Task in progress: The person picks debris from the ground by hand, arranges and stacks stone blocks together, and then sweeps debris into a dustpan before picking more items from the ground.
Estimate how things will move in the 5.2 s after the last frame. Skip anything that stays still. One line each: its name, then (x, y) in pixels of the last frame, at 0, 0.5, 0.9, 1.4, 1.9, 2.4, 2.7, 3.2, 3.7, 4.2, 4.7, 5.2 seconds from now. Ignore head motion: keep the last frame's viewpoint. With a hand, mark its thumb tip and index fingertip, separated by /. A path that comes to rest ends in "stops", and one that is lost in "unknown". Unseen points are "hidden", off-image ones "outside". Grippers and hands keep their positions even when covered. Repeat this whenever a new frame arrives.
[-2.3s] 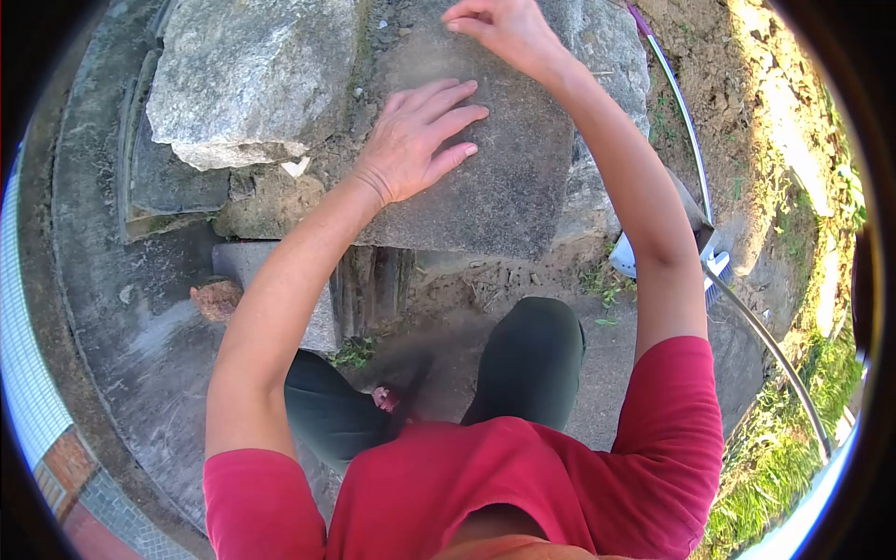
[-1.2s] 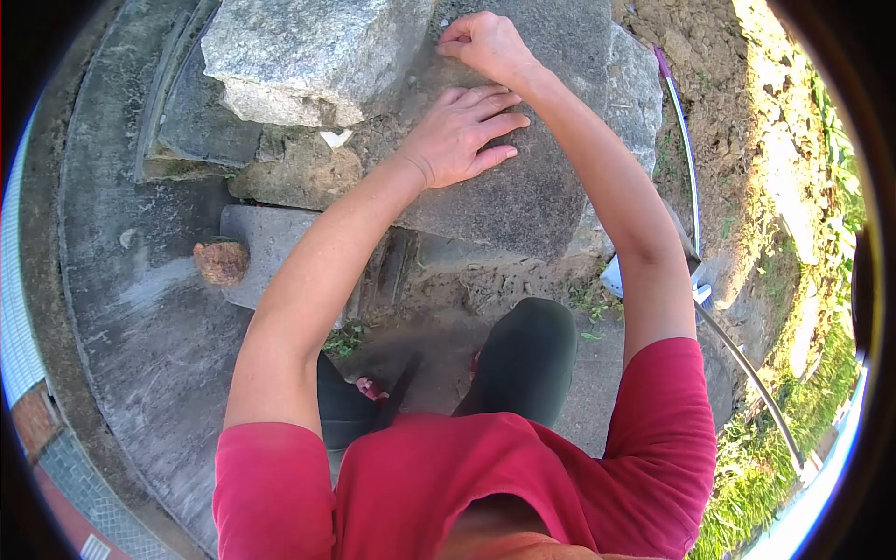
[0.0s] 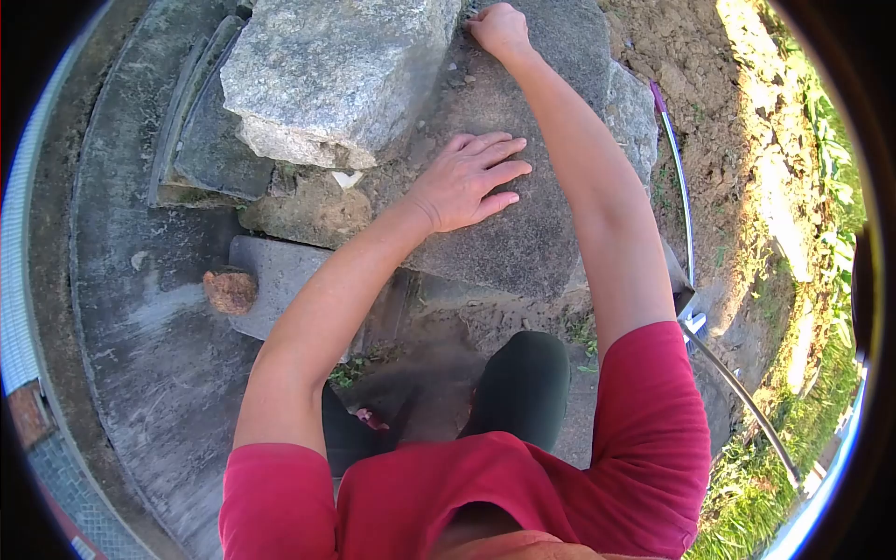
right hand: (479, 19)/(483, 25) (584, 72)/(585, 85) (667, 211)/(669, 210) (592, 101)/(597, 94) (589, 91)/(597, 82) (589, 78)/(593, 76) (540, 36)/(533, 43) (479, 23)/(480, 27) (475, 30)/(477, 35) (474, 26)/(477, 33) (477, 40)/(479, 38) (465, 48)/(472, 49)

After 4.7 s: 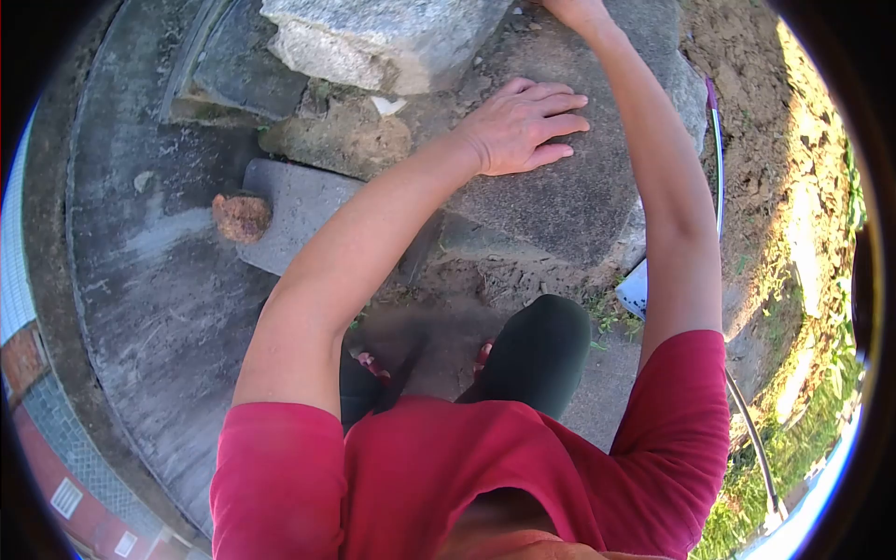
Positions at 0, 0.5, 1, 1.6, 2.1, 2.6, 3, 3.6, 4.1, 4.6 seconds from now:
right hand: outside outside (643, 18)/(629, 17) (708, 263)/(706, 265) outside outside (698, 51)/(699, 61) (594, 49)/(625, 35) (585, 49)/(619, 37) (585, 48)/(620, 36)

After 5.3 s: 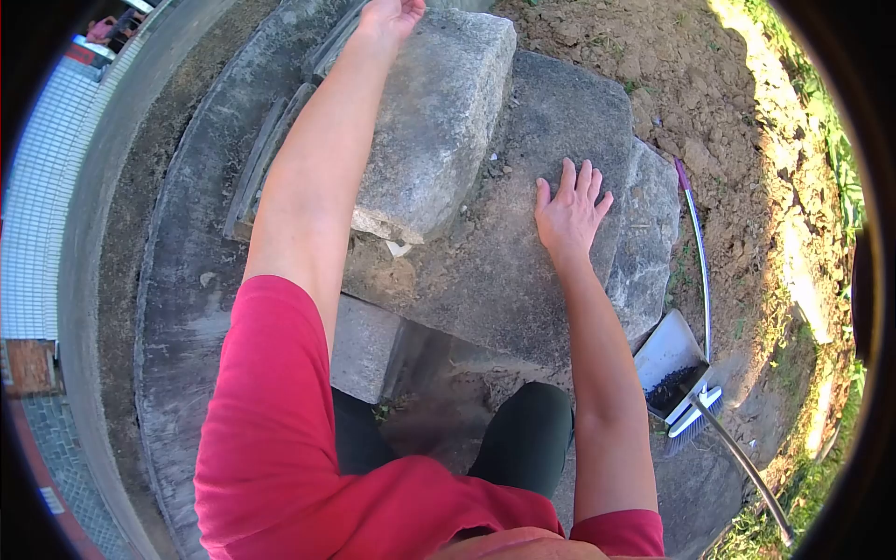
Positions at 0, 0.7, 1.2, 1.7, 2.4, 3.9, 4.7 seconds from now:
left hand: outside (441, 28)/(436, 22) outside (419, 29)/(411, 30) (358, 1)/(364, 4) (373, 28)/(367, 31) (311, 29)/(312, 33)

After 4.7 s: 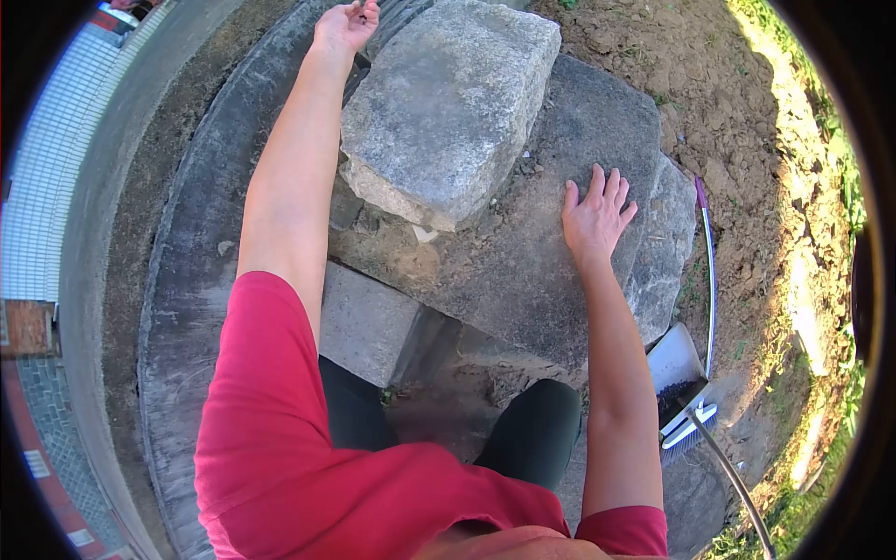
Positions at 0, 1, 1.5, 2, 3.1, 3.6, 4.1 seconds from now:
handful of small dark debris: (361, 14) (337, 24) (352, 19) (367, 15) hidden hidden hidden

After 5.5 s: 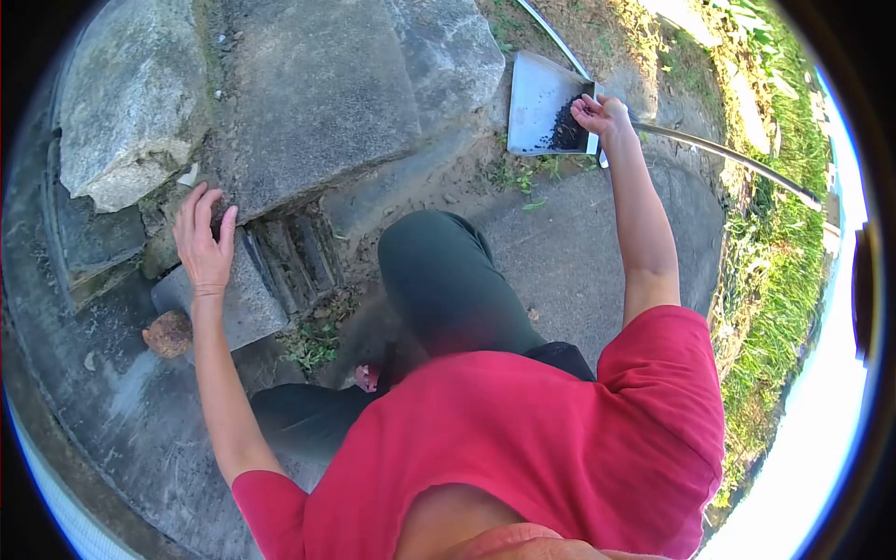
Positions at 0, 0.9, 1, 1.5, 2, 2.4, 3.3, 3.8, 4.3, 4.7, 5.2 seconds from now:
left hand: (231, 205)/(216, 190) (230, 212)/(195, 193) stops
right hand: (595, 95)/(579, 95) outside unknown

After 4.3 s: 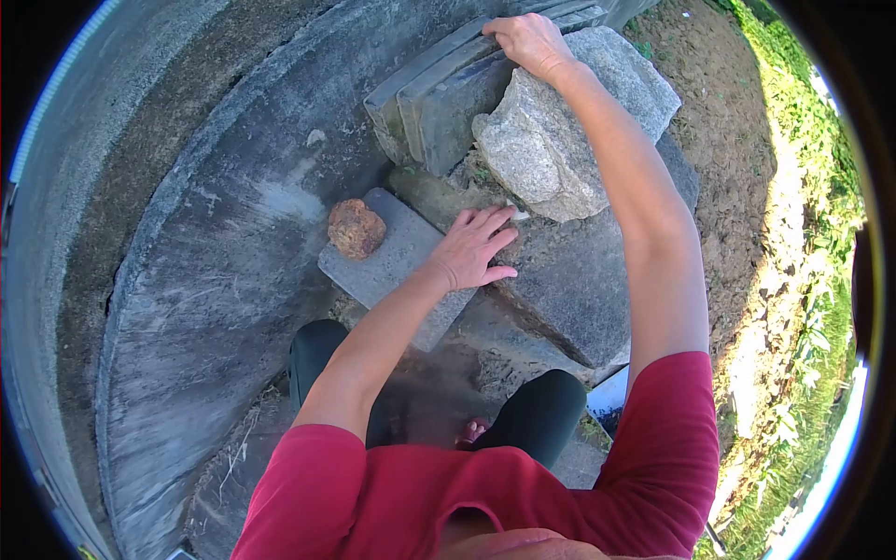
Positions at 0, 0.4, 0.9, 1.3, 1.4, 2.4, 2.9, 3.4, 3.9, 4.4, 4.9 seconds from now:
right hand: (496, 32)/(485, 26) (492, 29)/(497, 33) (493, 22)/(500, 29) (490, 27)/(496, 29) (490, 28)/(499, 27) (491, 22)/(497, 25) (474, 27)/(468, 21) outside (339, 1)/(332, 1) (314, 17)/(309, 18) (284, 39)/(289, 33)

